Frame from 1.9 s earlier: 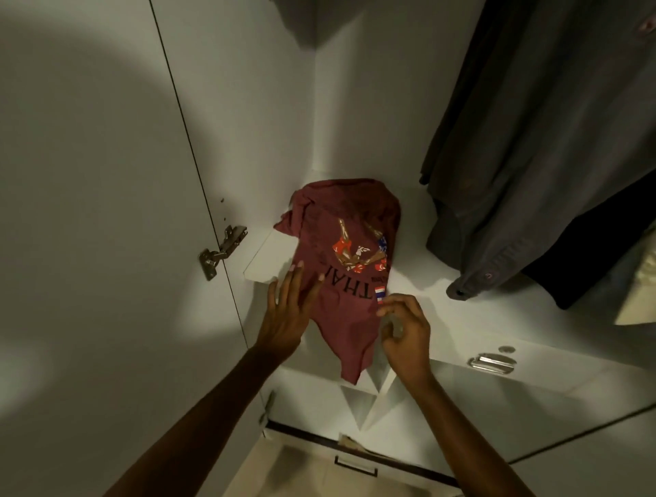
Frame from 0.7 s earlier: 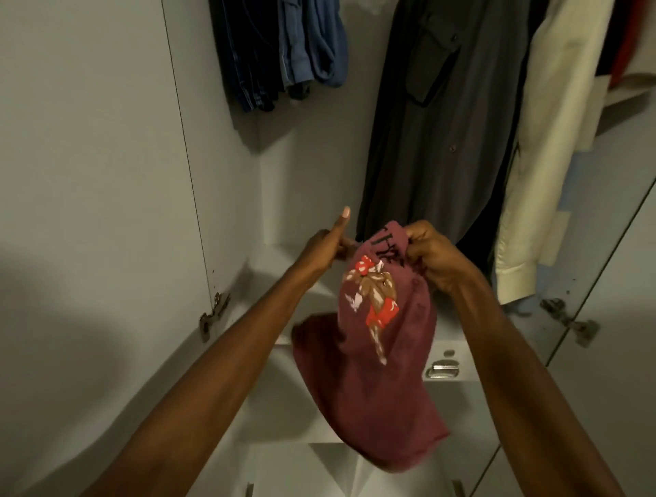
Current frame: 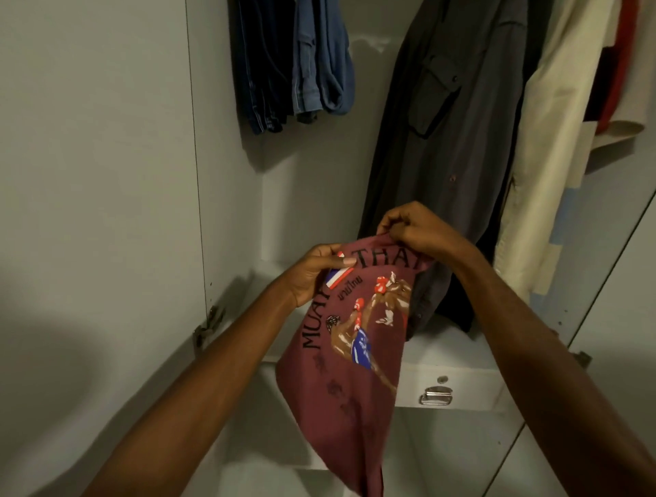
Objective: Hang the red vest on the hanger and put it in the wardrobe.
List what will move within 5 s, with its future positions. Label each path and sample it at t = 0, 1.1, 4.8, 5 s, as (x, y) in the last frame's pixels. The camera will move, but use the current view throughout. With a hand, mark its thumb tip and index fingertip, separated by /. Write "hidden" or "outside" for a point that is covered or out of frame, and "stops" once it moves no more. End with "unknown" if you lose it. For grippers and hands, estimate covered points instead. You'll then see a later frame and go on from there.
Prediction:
red Muay Thai vest: (348, 348) (343, 342) (339, 333) (339, 333)
green plastic hanger: hidden hidden (378, 295) (361, 293)
left hand: (355, 266)/(363, 260) (308, 271)/(309, 252) (355, 302)/(345, 273) (356, 283)/(349, 273)
right hand: (393, 235)/(380, 239) (395, 251)/(394, 241) (377, 278)/(383, 268) (359, 238)/(395, 230)

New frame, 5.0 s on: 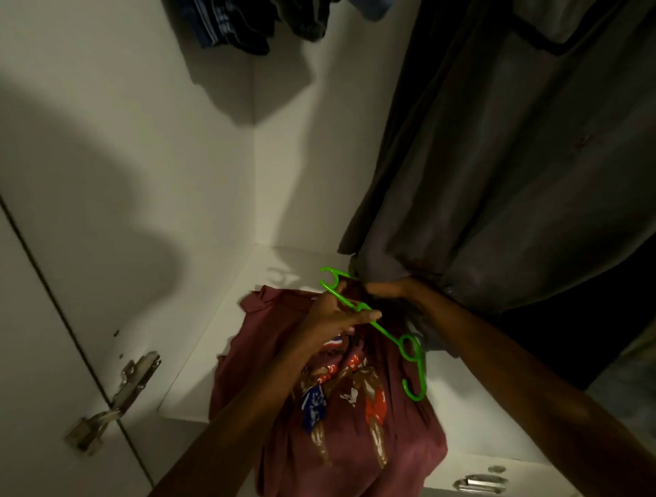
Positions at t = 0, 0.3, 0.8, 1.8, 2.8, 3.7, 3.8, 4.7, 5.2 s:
red Muay Thai vest: (343, 400) (343, 400) (343, 400) (338, 381) (345, 380) (344, 387) (343, 389) (362, 370) (351, 371)
green plastic hanger: (381, 328) (365, 329) (335, 273) (356, 199) (356, 197) (340, 225) (340, 229) (317, 223) (354, 245)
left hand: (375, 310)/(366, 292) (335, 283)/(349, 291) (264, 238)/(278, 256) (332, 299)/(330, 303) (327, 295)/(323, 277) (275, 308)/(269, 307) (273, 312)/(266, 308) (287, 257)/(278, 209) (267, 253)/(273, 220)
right hand: (386, 237)/(449, 234) (371, 277)/(362, 282) (389, 269)/(369, 272) (381, 210)/(380, 222) (373, 207)/(372, 216) (357, 228)/(360, 238) (359, 225)/(361, 233) (339, 220)/(347, 231) (373, 215)/(383, 221)

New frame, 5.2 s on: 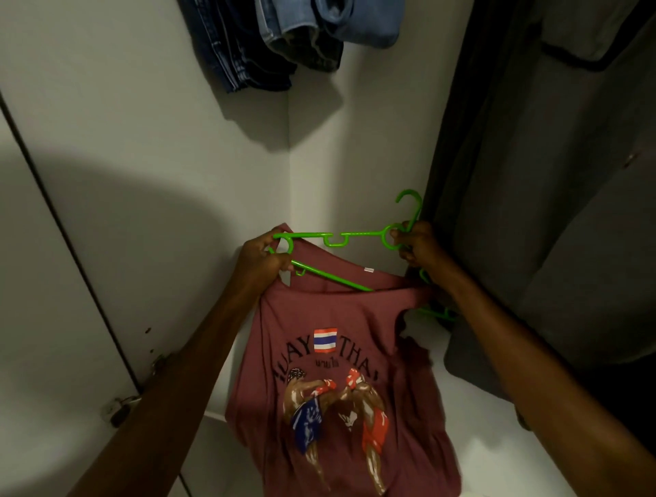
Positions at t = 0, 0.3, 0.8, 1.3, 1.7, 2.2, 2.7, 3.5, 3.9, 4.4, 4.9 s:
red Muay Thai vest: (340, 384) (342, 381) (342, 395) (340, 398) (342, 398) (338, 398) (333, 381) (333, 379) (300, 424) (301, 458) (408, 435)
green plastic hanger: (371, 261) (385, 272) (336, 272) (335, 269) (342, 266) (342, 257) (329, 228) (333, 186) (322, 165) (406, 103) outside
left hand: (285, 267)/(292, 236) (292, 256)/(294, 229) (300, 258)/(303, 245) (282, 264)/(283, 252) (273, 267)/(273, 254) (312, 241)/(285, 243) (303, 214)/(279, 238) (289, 164)/(275, 199) (257, 138)/(236, 183) (257, 150)/(250, 141) (231, 74)/(205, 63)
right hand: (394, 232)/(403, 237) (402, 248)/(411, 249) (341, 247)/(351, 258) (340, 241)/(348, 254) (350, 238)/(358, 248) (350, 232)/(356, 239) (410, 207)/(401, 214) (448, 235)/(420, 207) (474, 210)/(453, 205) outside/(637, 201) outside

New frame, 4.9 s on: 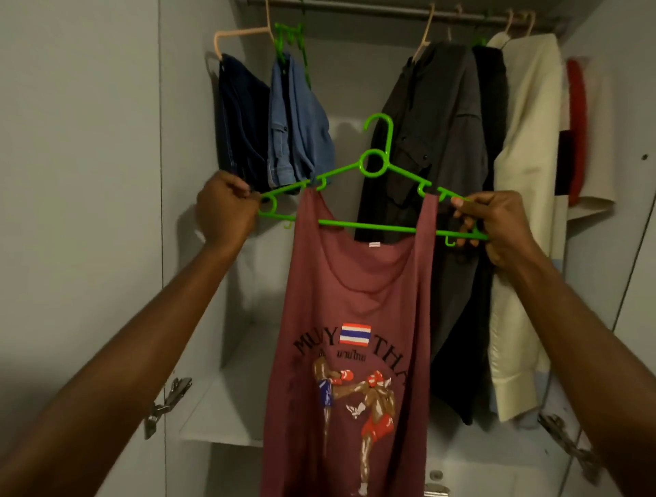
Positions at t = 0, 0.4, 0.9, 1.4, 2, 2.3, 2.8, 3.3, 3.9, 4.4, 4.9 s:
red Muay Thai vest: (351, 364) (358, 348) (357, 323) (377, 300) (401, 280) (376, 246) (371, 200) (370, 183) (371, 184) (371, 193) (361, 206)
green plastic hanger: (373, 190) (393, 177) (409, 156) (428, 136) (428, 120) (403, 95) (389, 48) (384, 55) (385, 59) (397, 54) (394, 61)
left hand: (267, 208)/(256, 203) (310, 293)/(311, 285) (293, 281)/(288, 288) (305, 274)/(310, 277) (349, 236)/(343, 224) (365, 209)/(350, 188) (360, 150)/(350, 130) (362, 143)/(356, 129) (356, 130)/(344, 118) (398, 107)/(406, 79) (392, 137)/(370, 99)
right hand: (454, 200)/(458, 214) (477, 185)/(480, 202) (497, 160)/(496, 178) (518, 118)/(519, 137) (509, 89)/(504, 104) (470, 65)/(469, 80) (441, 25)/(448, 29) (423, 19)/(432, 21) (414, 28)/(421, 40) (429, 33)/(428, 46) (402, 55)/(411, 73)

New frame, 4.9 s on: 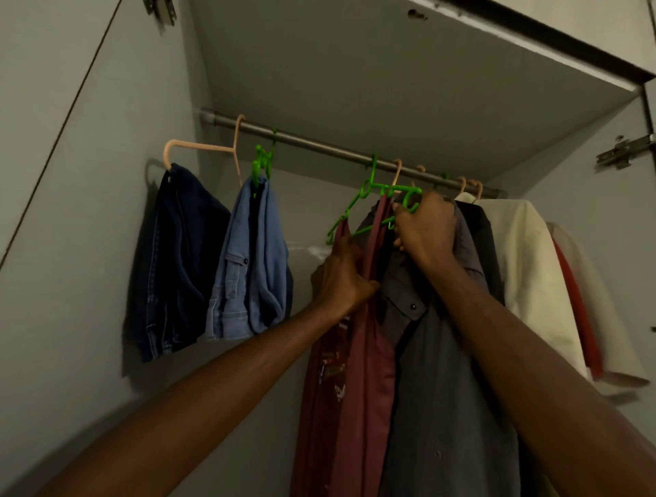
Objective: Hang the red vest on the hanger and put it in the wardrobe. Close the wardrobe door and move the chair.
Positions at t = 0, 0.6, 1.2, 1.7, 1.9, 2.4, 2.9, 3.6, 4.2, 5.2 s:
red Muay Thai vest: (348, 374) (341, 414) (363, 428) outside stops
left hand: (380, 280)/(351, 234) (358, 324)/(346, 302) (328, 495)/(305, 432) outside outside unknown
right hand: (395, 197)/(400, 215) (356, 317)/(373, 315) (392, 469)/(406, 414) outside outside unknown

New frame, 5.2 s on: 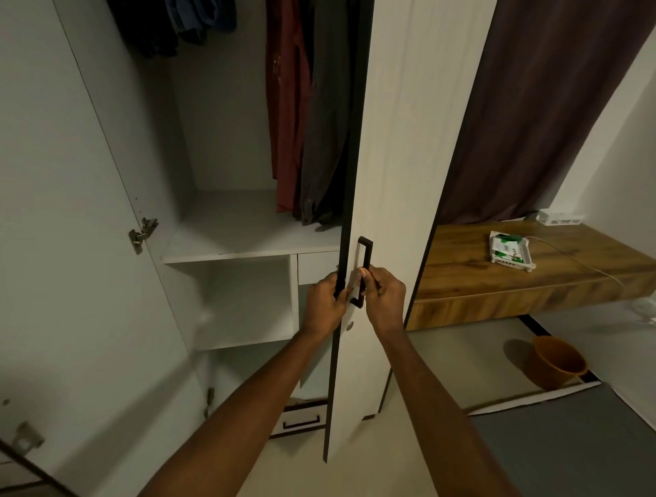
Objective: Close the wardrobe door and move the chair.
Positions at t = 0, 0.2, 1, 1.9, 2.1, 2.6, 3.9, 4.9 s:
white wardrobe door with black handle and keyhole: (402, 195) (393, 185) (374, 159) (369, 159) (366, 164) (343, 261) stops
white wardrobe door with black handle: (72, 272) (72, 272) (72, 272) (72, 272) (72, 272) (72, 272) (72, 254) (197, 192)
left hand: (354, 287)/(348, 280) (338, 280)/(335, 273) (308, 243)/(307, 242) (304, 239)/(300, 234) (289, 257)/(283, 250) (126, 367)/(137, 369) (14, 374)/(40, 355) (263, 279)/(258, 282)
right hand: (366, 270)/(361, 271) (351, 263)/(346, 267) (314, 229)/(312, 235) (310, 225)/(307, 226) (309, 243)/(310, 241) (197, 361)/(203, 343) (57, 413)/(91, 366) (276, 297)/(276, 298)

